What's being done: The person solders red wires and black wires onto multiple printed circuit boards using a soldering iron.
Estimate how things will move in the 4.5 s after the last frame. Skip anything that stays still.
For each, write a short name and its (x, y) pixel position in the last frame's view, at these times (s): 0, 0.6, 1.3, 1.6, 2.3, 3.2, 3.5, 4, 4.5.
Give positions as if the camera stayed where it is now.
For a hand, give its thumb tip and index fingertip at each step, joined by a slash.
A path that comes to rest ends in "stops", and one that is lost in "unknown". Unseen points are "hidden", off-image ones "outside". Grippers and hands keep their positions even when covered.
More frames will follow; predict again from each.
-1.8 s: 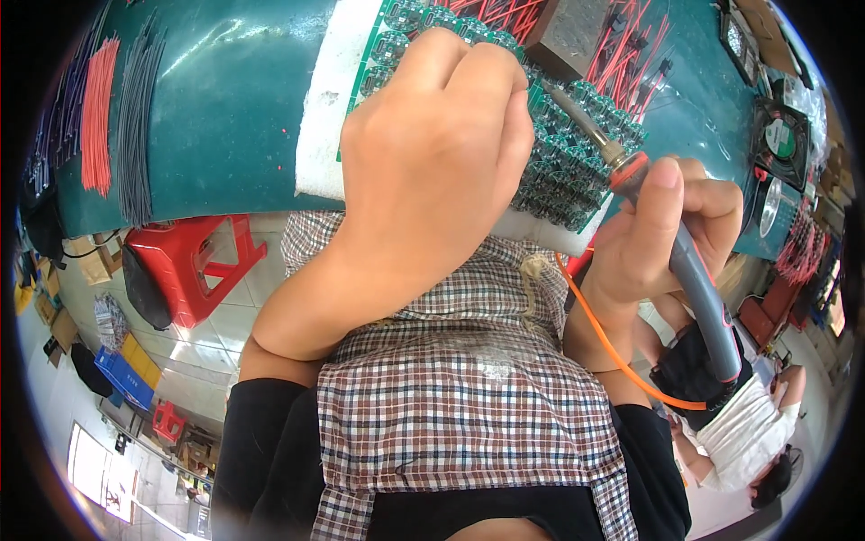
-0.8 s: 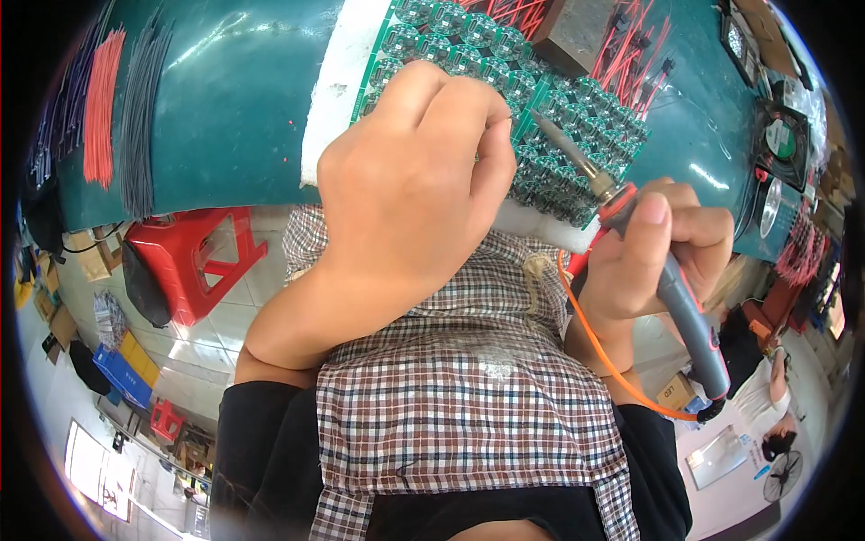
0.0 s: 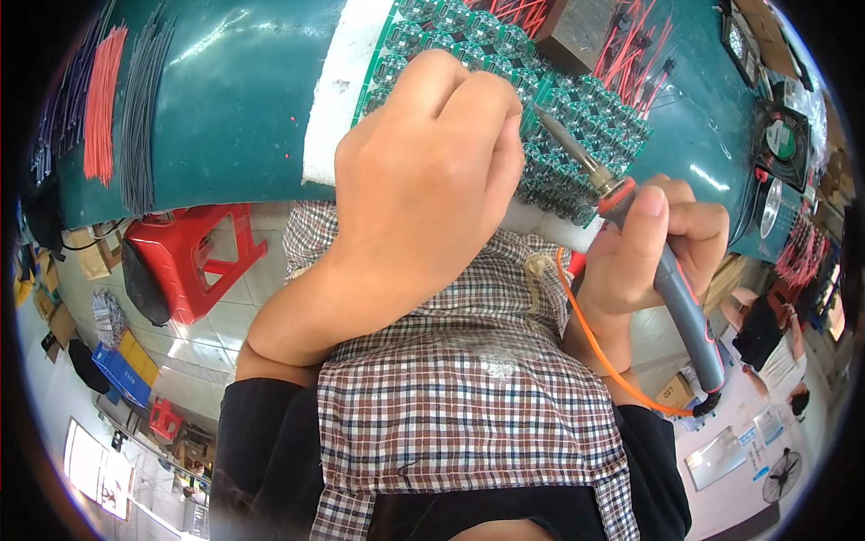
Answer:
grey and red soldering iron: (643, 235) (643, 225) (640, 254) (629, 251) (629, 254) (634, 256) (615, 276) (610, 266) (615, 269)
thin silver solder wire: (526, 104) (526, 102) (504, 129) (508, 134) (511, 133) (515, 133) (493, 167) (501, 159) (506, 158)
left hand: (498, 121)/(504, 112) (497, 120)/(502, 114) (471, 138)/(477, 133) (476, 146)/(484, 142) (480, 147)/(486, 139) (485, 147)/(488, 139) (463, 177)/(469, 172) (476, 172)/(478, 167) (481, 167)/(484, 165)
right hand: (635, 181)/(661, 220) (643, 174)/(656, 214) (642, 204)/(657, 243) (619, 200)/(640, 241) (608, 210)/(647, 237) (636, 208)/(646, 247) (613, 236)/(631, 267) (588, 226)/(626, 248) (616, 223)/(633, 261)

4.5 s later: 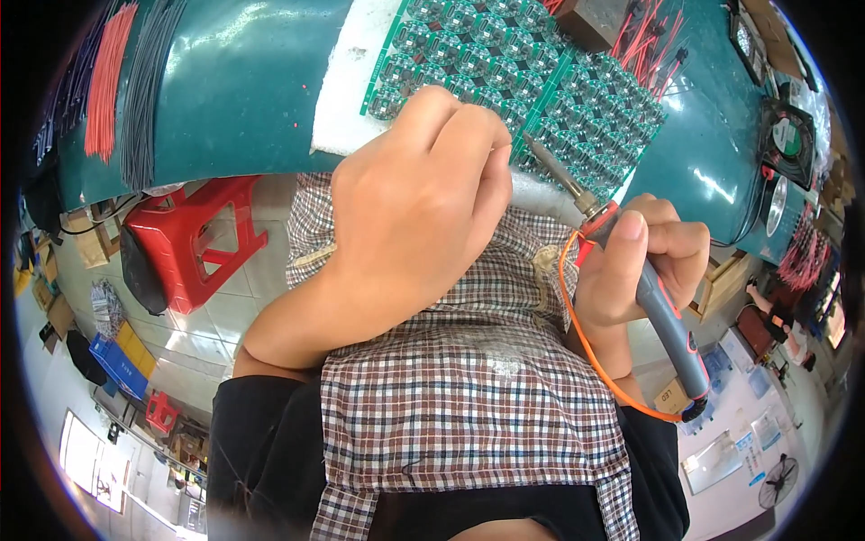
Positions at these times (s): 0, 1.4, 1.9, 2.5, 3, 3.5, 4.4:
grey and red soldering iron: (627, 256) (606, 268) (612, 275) (610, 268) (613, 274) (597, 261) (599, 259)
thin silver solder wire: (516, 139) (497, 159) (501, 160) (503, 158) (478, 150) (481, 149) (485, 147)
left hand: (490, 148)/(494, 144) (472, 172)/(470, 174) (481, 178)/(478, 174) (480, 174)/(480, 171) (456, 165)/(457, 160) stops
right hand: (629, 208)/(645, 249) (601, 226)/(620, 257) (608, 236)/(625, 264) (603, 225)/(623, 258) (608, 234)/(630, 261) (579, 218)/(612, 246) (573, 217)/(617, 244)

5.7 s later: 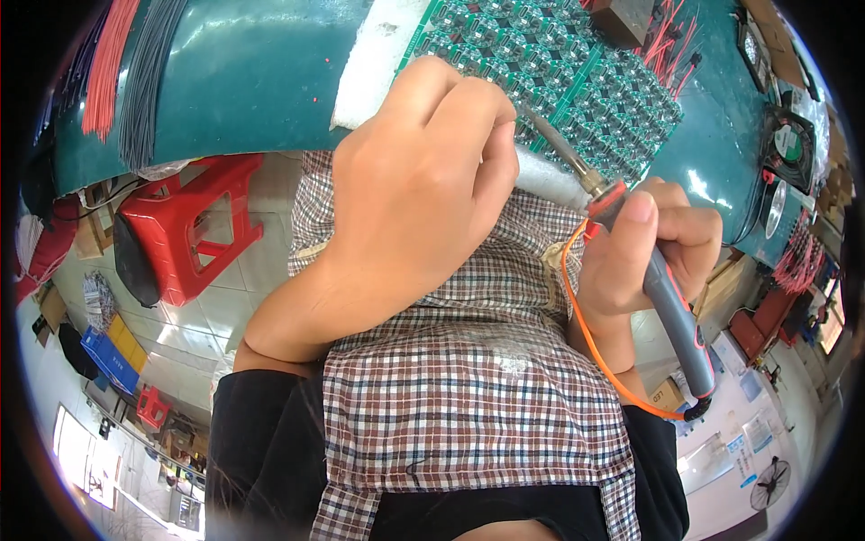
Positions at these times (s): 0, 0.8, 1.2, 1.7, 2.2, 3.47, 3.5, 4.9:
grey and red soldering iron: (635, 237) (638, 236) (654, 219) (651, 207) (656, 210) (670, 184) (670, 184) (699, 183)
thin silver solder wire: (519, 112) (524, 113) (533, 85) (533, 82) (535, 81) (542, 56) (542, 55) (552, 36)
left hand: (496, 124)/(496, 118) (500, 122)/(506, 112) (499, 97)/(506, 86) (501, 94)/(507, 84) (507, 95)/(513, 81) (507, 70)/(515, 58) (508, 70)/(515, 58) (529, 48)/(533, 38)
right hand: (617, 191)/(653, 222) (626, 191)/(659, 221) (656, 166)/(669, 211) (641, 153)/(666, 197) (655, 160)/(669, 204) (664, 130)/(691, 177) (664, 131)/(692, 176) (704, 129)/(718, 179)

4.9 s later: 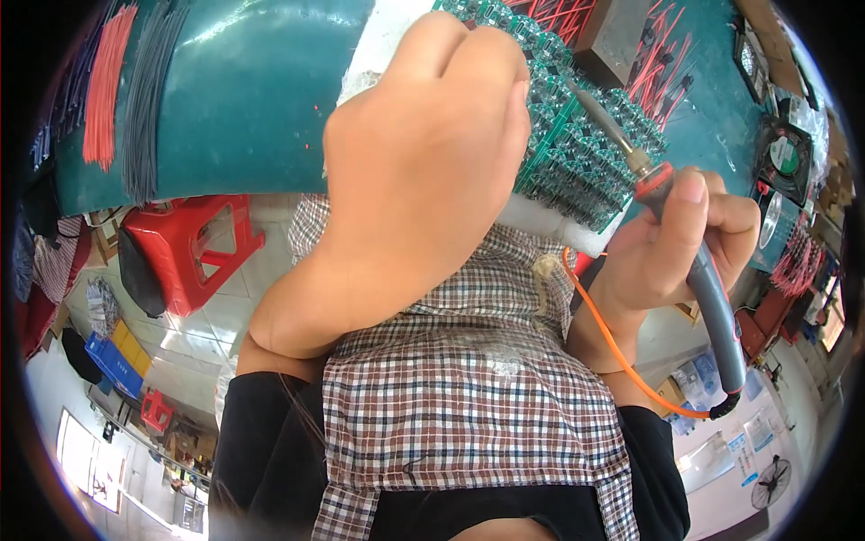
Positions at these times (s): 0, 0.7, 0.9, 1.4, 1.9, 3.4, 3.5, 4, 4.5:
grey and red soldering iron: (680, 220) (666, 198) (673, 208) (670, 197) (664, 200) (669, 212) (670, 225) (640, 220) (646, 223)
thin silver solder wire: (538, 77) (546, 69) (548, 68) (553, 69) (517, 54) (521, 67) (503, 80) (505, 90) (511, 91)
left hand: (515, 89)/(519, 81) (512, 82)/(521, 72) (513, 83)/(522, 71) (522, 84)/(531, 73) (482, 67)/(484, 54) (485, 82)/(491, 69) (468, 91)/(474, 81) (472, 106)/(478, 92) (475, 103)/(482, 92)
right hand: (688, 168)/(700, 215) (661, 144)/(686, 192) (671, 152)/(691, 198) (668, 144)/(689, 190) (658, 142)/(688, 190) (666, 149)/(691, 199) (666, 165)/(691, 212) (619, 164)/(660, 201) (628, 167)/(666, 207)

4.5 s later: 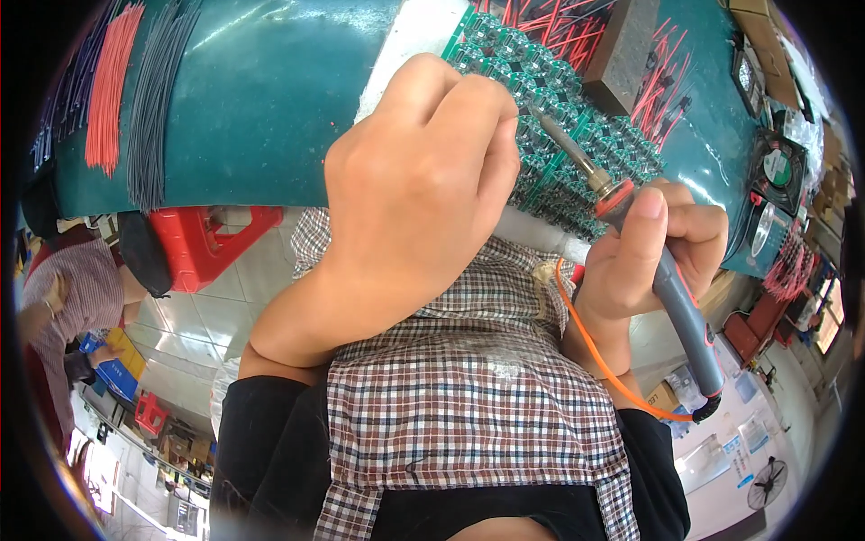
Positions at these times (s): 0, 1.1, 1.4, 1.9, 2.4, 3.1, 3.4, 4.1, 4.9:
grey and red soldering iron: (645, 237) (623, 252) (618, 251) (627, 256) (625, 252) (604, 270) (603, 270) (608, 267) (596, 286)
thin silver solder wire: (526, 112) (509, 134) (509, 135) (517, 138) (517, 137) (496, 159) (498, 159) (507, 158) (493, 179)
left hand: (492, 122)/(500, 112) (478, 145)/(482, 141) (483, 144)/(484, 141) (488, 145)/(488, 141) (494, 146)/(494, 142) (472, 171)/(471, 167) (475, 169)/(475, 164) (481, 169)/(481, 163) (463, 188)/(469, 184)
right hand: (630, 186)/(663, 222) (602, 213)/(642, 237) (597, 210)/(637, 235) (611, 209)/(646, 239) (607, 206)/(642, 234) (583, 227)/(622, 250) (583, 228)/(619, 252) (591, 225)/(625, 251) (593, 246)/(610, 274)

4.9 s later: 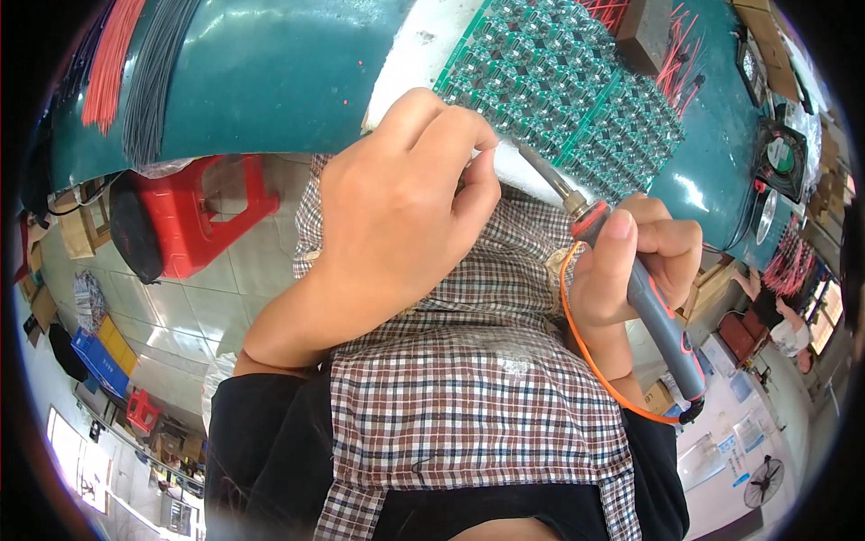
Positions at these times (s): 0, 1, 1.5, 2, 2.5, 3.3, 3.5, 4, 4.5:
grey and red soldering iron: (619, 256) (624, 256) (624, 253) (613, 247) (613, 242) (625, 252) (638, 238) (635, 223) (648, 230)
thin silver solder wire: (504, 141) (514, 140) (514, 137) (485, 126) (495, 129) (501, 128) (502, 107) (508, 101) (521, 101)
left hand: (471, 151)/(478, 145) (493, 149)/(494, 142) (492, 148)/(493, 141) (459, 138)/(455, 135) (473, 141)/(472, 134) (479, 136)/(475, 132) (471, 118)/(471, 112) (480, 113)/(480, 107) (488, 111)/(490, 105)
right hand: (615, 210)/(633, 243) (606, 215)/(643, 239) (603, 208)/(639, 236) (588, 202)/(632, 229) (586, 199)/(630, 225) (619, 203)/(635, 236) (623, 190)/(657, 222) (612, 174)/(652, 207) (629, 184)/(667, 216)

